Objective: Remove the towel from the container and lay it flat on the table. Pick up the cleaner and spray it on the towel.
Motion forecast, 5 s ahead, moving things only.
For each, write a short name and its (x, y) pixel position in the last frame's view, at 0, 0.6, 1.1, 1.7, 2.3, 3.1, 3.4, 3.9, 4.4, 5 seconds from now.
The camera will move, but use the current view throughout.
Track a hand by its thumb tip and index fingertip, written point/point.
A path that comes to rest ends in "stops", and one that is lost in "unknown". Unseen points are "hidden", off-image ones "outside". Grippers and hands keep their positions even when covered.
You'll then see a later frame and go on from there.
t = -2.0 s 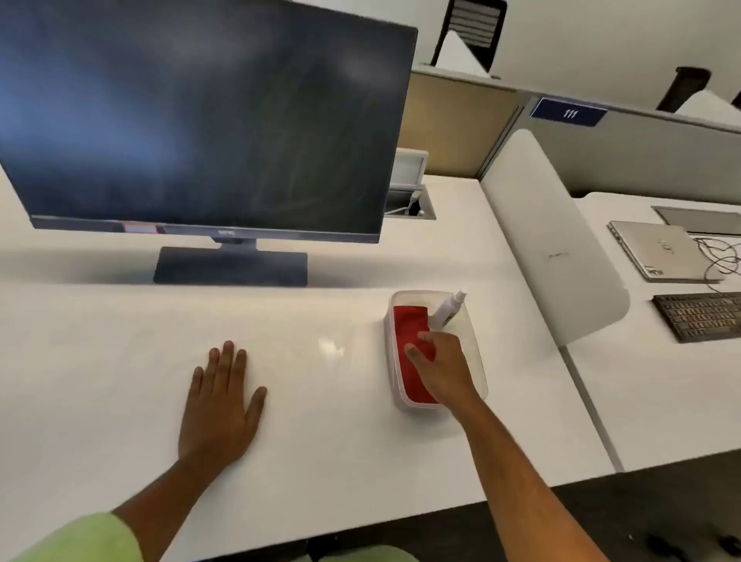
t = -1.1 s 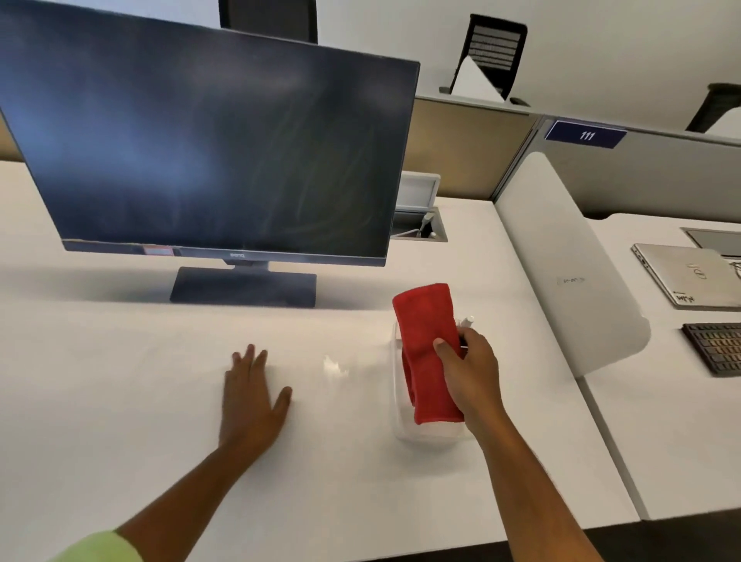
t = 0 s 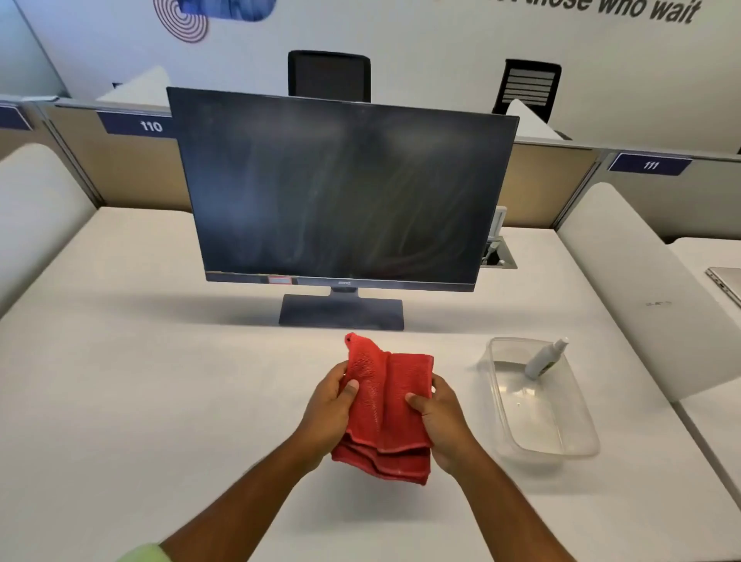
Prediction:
red towel: (386, 409) (366, 433) stops
small white spray bottle: (545, 358) (545, 358) (545, 358) (545, 358) (543, 359) (395, 383) (385, 410) (385, 430) (413, 436) (415, 428)
left hand: (354, 372)/(361, 360) (338, 431)/(330, 383) (352, 456)/(343, 409) (403, 427)/(389, 384) (406, 431)/(390, 389) (411, 398)/(396, 358) (396, 426)/(380, 381) (392, 448)/(380, 402) (330, 440)/(314, 410) (323, 456)/(312, 410)
right hand: (406, 395)/(410, 375) (392, 413)/(409, 380) (371, 446)/(380, 401) (530, 350)/(531, 342) (559, 343)/(562, 343) (414, 366)/(403, 355) (402, 372)/(364, 387) (387, 393)/(360, 418) (384, 423)/(407, 443) (388, 403)/(406, 450)

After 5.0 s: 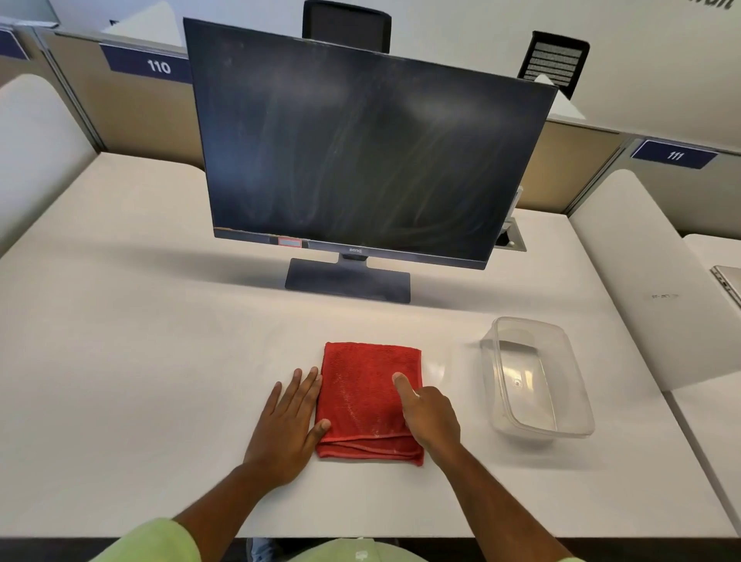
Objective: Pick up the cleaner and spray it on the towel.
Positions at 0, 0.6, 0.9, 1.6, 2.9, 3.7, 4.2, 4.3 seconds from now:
small white spray bottle: (417, 397) (389, 414) (382, 419) (377, 431) (402, 385) (386, 412) (381, 428) (376, 428)
right hand: (394, 371)/(408, 417) (363, 396)/(393, 441) (354, 404)/(388, 445) (352, 417)/(379, 454) (393, 393)/(389, 353) (380, 425)/(366, 382) (375, 441)/(361, 404) (369, 440)/(357, 401)

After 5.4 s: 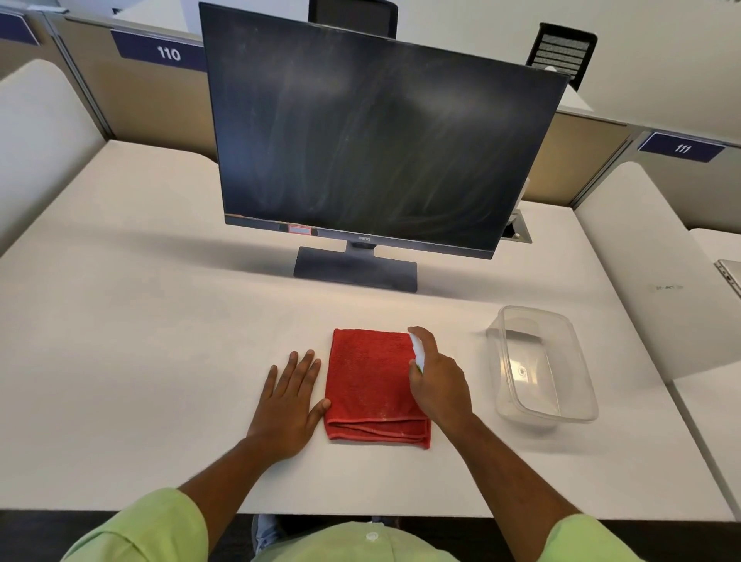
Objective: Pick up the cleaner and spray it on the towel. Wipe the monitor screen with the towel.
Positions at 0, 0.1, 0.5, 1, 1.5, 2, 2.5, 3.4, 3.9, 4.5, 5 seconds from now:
small white spray bottle: (418, 353) (427, 356) (436, 361) (428, 402) (439, 420) (407, 426) (398, 390) (467, 361) stops
left hand: (326, 397)/(314, 357) (326, 398)/(314, 357) (327, 397)/(315, 357) (327, 397)/(315, 357) (325, 398)/(315, 357) (324, 399)/(314, 358) (323, 400)/(314, 357) (325, 400)/(313, 357) (326, 399)/(314, 357) (358, 367)/(330, 358) (333, 331)/(340, 335)
right hand: (414, 361)/(413, 327) (423, 361)/(423, 330) (429, 368)/(431, 337) (425, 412)/(420, 377) (429, 427)/(429, 394) (401, 432)/(396, 403) (395, 397)/(389, 370) (449, 363)/(461, 352) (447, 391)/(484, 373) (390, 381)/(410, 379) (381, 378)/(382, 361)

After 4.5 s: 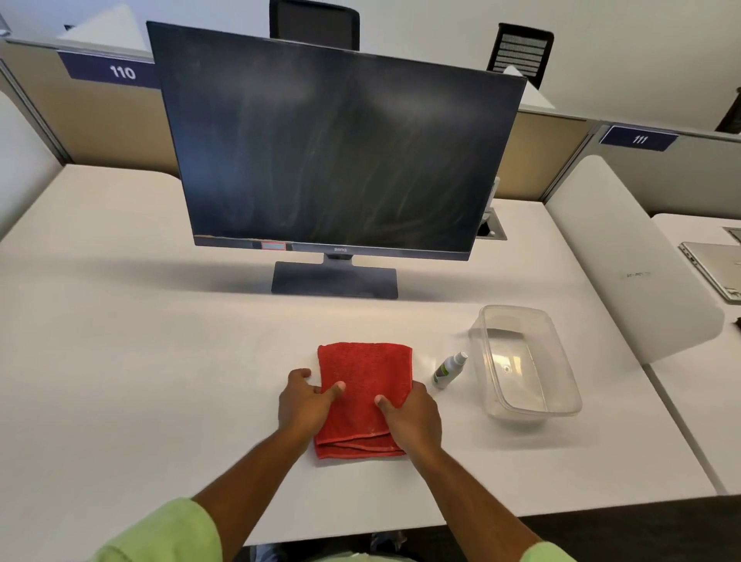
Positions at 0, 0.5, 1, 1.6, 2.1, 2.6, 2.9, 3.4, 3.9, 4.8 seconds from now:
red towel: (364, 399) (353, 392) (341, 349) (441, 237) (551, 91) (499, 110) (498, 104) (508, 106) (471, 208) (501, 107)
left hand: (343, 381)/(315, 374) (314, 348)/(321, 351) (335, 292)/(343, 265) (352, 180)/(339, 150) (359, 37)/(347, 20) (355, 32)/(331, 73) (352, 30)/(341, 63) (353, 28)/(340, 62) (357, 31)/(348, 52) (354, 33)/(340, 60)
right hand: (377, 392)/(397, 388) (365, 392)/(366, 374) (377, 337)/(345, 326) (476, 217)/(446, 218) (535, 76)/(522, 87) (442, 112)/(482, 75) (447, 94)/(486, 62) (483, 98)/(511, 63) (464, 189)/(495, 178) (474, 82)/(517, 64)

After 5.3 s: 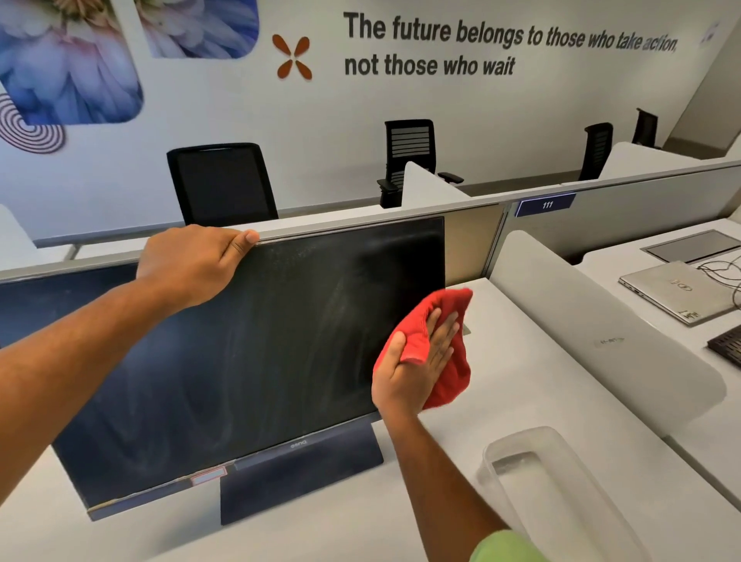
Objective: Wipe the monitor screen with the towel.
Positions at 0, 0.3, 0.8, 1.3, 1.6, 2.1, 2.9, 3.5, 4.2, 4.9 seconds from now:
red towel: (431, 350) (431, 388) (429, 263) (413, 290) (413, 284) (364, 278) (433, 266) (415, 314) (417, 288) (417, 279)
left hand: (252, 231)/(245, 244) (250, 231)/(241, 244) (250, 231)/(249, 249) (269, 279)/(277, 222) (271, 287)/(277, 222) (271, 286)/(276, 220) (274, 293)/(276, 221) stops
right hand: (406, 330)/(442, 311) (415, 362)/(450, 353) (382, 250)/(422, 221) (364, 278)/(398, 247) (365, 284)/(389, 244) (297, 301)/(312, 249) (382, 271)/(401, 228) (362, 329)/(372, 286) (370, 287)/(388, 246) (375, 270)/(401, 230)

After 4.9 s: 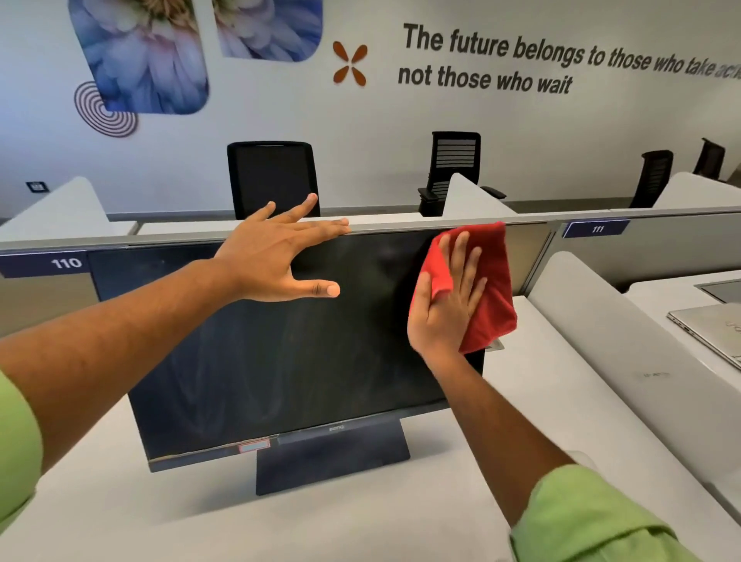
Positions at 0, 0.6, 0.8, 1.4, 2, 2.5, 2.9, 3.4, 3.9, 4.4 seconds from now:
red towel: (469, 286) (470, 263) (409, 280) (380, 291) (393, 308) (383, 312) (459, 286) (430, 340) (442, 341) (438, 365)
left hand: (339, 285)/(348, 220) (343, 282)/(350, 218) (338, 285)/(346, 216) (339, 291)/(345, 215) (340, 295)/(347, 218) (340, 291)/(347, 217) (341, 297)/(349, 222) (340, 296)/(349, 222) (340, 293)/(350, 221) (212, 309)/(210, 228)
right hand: (429, 273)/(458, 238) (432, 239)/(465, 212) (349, 290)/(364, 244) (316, 310)/(323, 264) (333, 334)/(334, 289) (321, 334)/(327, 288) (417, 272)/(439, 239) (381, 336)/(400, 301) (406, 323)/(438, 295) (399, 352)/(431, 322)

